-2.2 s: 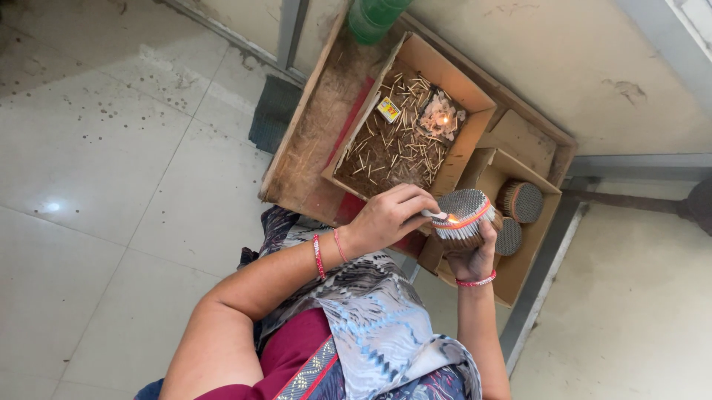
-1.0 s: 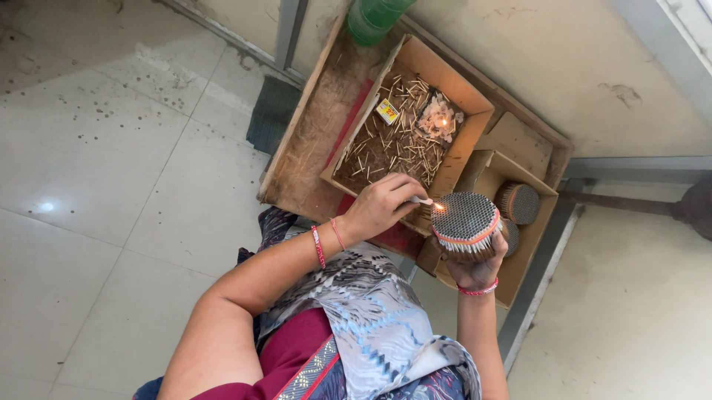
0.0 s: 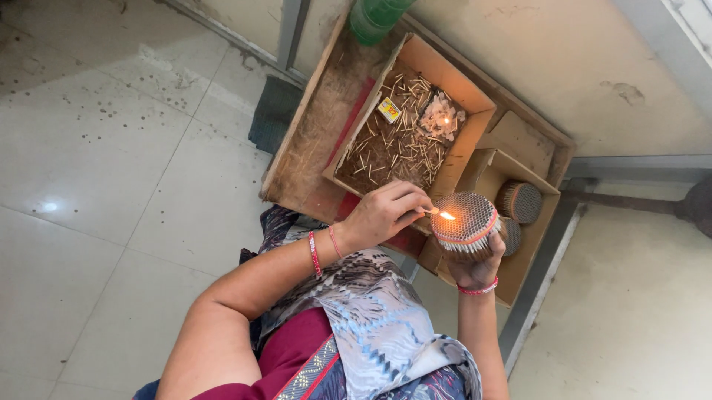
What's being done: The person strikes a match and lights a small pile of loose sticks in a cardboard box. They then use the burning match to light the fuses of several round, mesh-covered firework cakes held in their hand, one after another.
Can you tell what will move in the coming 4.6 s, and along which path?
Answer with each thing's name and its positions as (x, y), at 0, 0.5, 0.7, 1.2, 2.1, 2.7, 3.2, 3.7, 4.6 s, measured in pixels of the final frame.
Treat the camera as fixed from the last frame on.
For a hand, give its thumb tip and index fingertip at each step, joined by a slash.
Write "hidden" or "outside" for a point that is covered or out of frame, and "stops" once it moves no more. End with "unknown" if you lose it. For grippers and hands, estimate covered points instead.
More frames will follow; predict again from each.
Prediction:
small white lit candle: (427, 210) (434, 217) (434, 223) (438, 213) (425, 197) (421, 203) (423, 208) (442, 214) (441, 219)
left hand: (420, 216)/(425, 207) (426, 223)/(430, 214) (427, 230)/(433, 220) (431, 222)/(435, 214) (421, 204)/(424, 196) (416, 209)/(420, 200) (416, 215)/(420, 207) (433, 221)/(437, 211) (434, 227)/(439, 219)
right hand: (499, 234)/(471, 206) (495, 233)/(469, 207) (494, 232)/(469, 206) (489, 237)/(461, 211) (495, 242)/(460, 211) (498, 242)/(463, 209) (504, 242)/(472, 209) (488, 242)/(459, 213) (486, 242)/(458, 215)

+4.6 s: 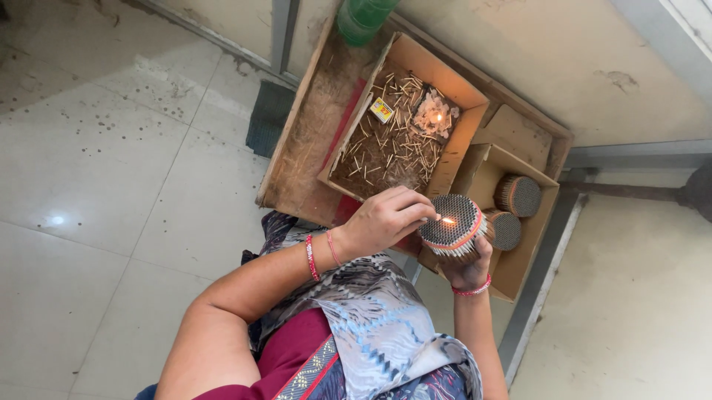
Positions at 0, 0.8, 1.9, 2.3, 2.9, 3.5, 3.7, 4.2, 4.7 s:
small white lit candle: (433, 217) (433, 227) (434, 149) (435, 149) (479, 176) stops
round stick bundle with orange band: (454, 226) (466, 223) (489, 278) (495, 281) (445, 209) (418, 200) (420, 187) (409, 188) (444, 187)
left hand: (427, 224)/(432, 216) (425, 236)/(432, 227) (435, 151)/(433, 143) (429, 151)/(429, 142) (495, 215)/(501, 170) (480, 180)/(485, 123) (480, 191)/(487, 135) (469, 194)/(474, 126) (502, 248)/(496, 145)
right hand: (483, 237)/(455, 211) (499, 232)/(470, 206) (521, 296)/(493, 262) (526, 300)/(499, 263) (488, 216)/(458, 189) (466, 194)/(443, 169) (471, 189)/(440, 165) (458, 196)/(432, 163) (490, 219)/(457, 145)

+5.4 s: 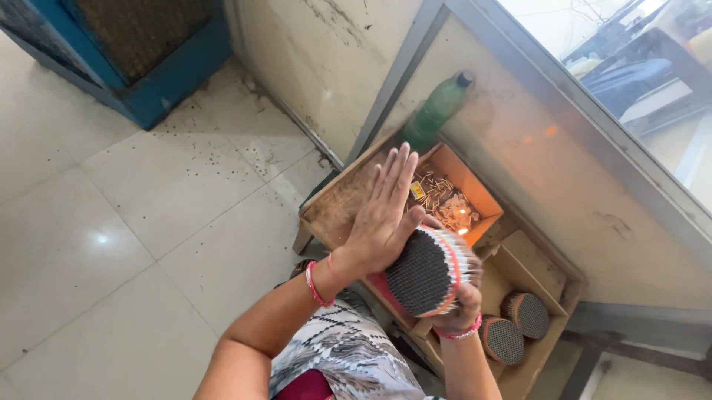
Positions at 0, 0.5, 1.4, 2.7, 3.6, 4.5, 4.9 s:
small white lit candle: (459, 236) (459, 236) (439, 243) (423, 250) (428, 260) (414, 251) (418, 250)
round stick bundle with orange band: (432, 272) (428, 321) (460, 361) (434, 305) (440, 301) stops
left hand: (432, 232)/(429, 173) (438, 245)/(448, 215) (442, 250)/(440, 245) (417, 252)/(424, 241) (419, 260)/(428, 247) (407, 252)/(416, 240) (413, 252)/(420, 240)
right hand: (464, 281)/(435, 225) (463, 329)/(438, 282) (486, 385)/(475, 351) (442, 316)/(431, 297) (453, 311)/(444, 293) (465, 312)/(455, 288) (462, 310)/(452, 287)

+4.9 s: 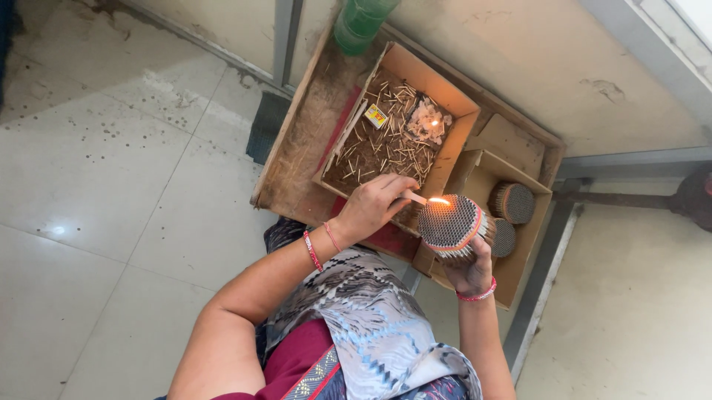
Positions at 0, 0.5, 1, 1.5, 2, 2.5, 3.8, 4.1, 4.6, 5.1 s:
small white lit candle: (414, 197) (427, 218) (414, 209) (419, 197) (422, 211) (427, 220) (436, 216) (437, 228) (443, 226) (415, 218)
left hand: (409, 202)/(414, 187) (421, 221)/(425, 207) (408, 213)/(415, 199) (412, 200)/(418, 185) (414, 214)/(422, 201) (417, 225)/(427, 210) (427, 220)/(436, 207) (425, 233)/(438, 221) (429, 232)/(443, 217) (405, 222)/(414, 209)

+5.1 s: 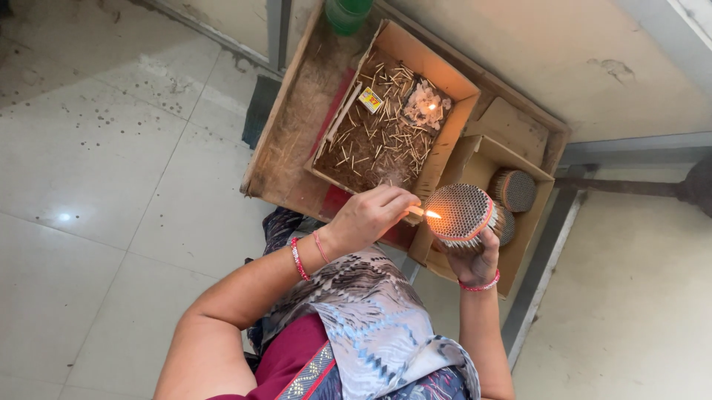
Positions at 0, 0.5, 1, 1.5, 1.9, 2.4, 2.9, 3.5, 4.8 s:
small white lit candle: (415, 210) (422, 194) (423, 192) (366, 189) (371, 192) (380, 165) (443, 175) (422, 167) (412, 169)
round stick bundle with orange band: (463, 217) (455, 221) (460, 220) (496, 177) (483, 177) stops
round stick bundle with orange band: (506, 227) (506, 227) (506, 227) (506, 227) (506, 227) (501, 223) (436, 240) (434, 211) (429, 208)
left hand: (404, 214)/(414, 201) (415, 199)/(420, 187) (414, 196)/(420, 182) (357, 192)/(355, 178) (365, 195)/(362, 182) (374, 176)/(371, 161) (430, 183)/(433, 173) (409, 173)/(411, 159) (405, 176)/(413, 159)
right hand: (488, 231)/(462, 202) (481, 237)/(459, 203) (485, 236)/(463, 202) (500, 187)/(505, 171) (466, 195)/(469, 190) (466, 227)/(515, 220) (449, 255)/(433, 204) (449, 237)/(431, 200) (458, 211)/(432, 195)

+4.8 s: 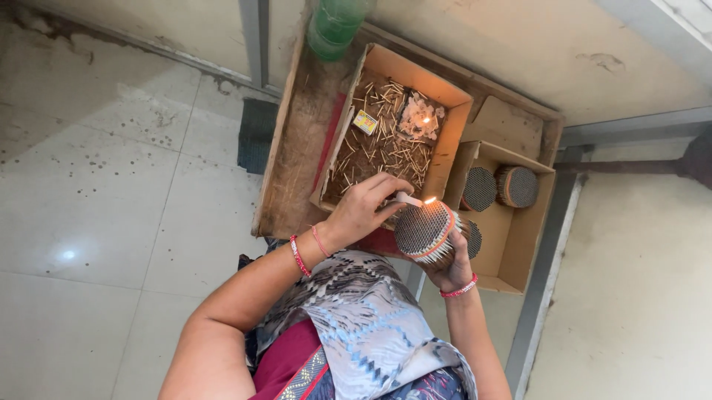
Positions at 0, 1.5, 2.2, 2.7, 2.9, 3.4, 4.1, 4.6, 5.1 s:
round stick bundle with orange band: (428, 232) (432, 229) (433, 224) (434, 226) (435, 227) (435, 222) (441, 222) (440, 225) (433, 227)
left hand: (402, 206)/(408, 189) (404, 207)/(410, 192) (409, 215)/(416, 201) (396, 202)/(406, 186) (398, 203)/(406, 188) (414, 213)/(419, 201) (408, 212)/(416, 201) (398, 206)/(406, 193) (410, 207)/(414, 197)
right hand: (457, 229)/(430, 212) (470, 221)/(432, 211) (471, 214)/(432, 205) (475, 219)/(433, 208) (476, 218)/(433, 208) (473, 214)/(436, 204) (479, 214)/(441, 205) (482, 219)/(440, 207) (471, 221)/(434, 211)

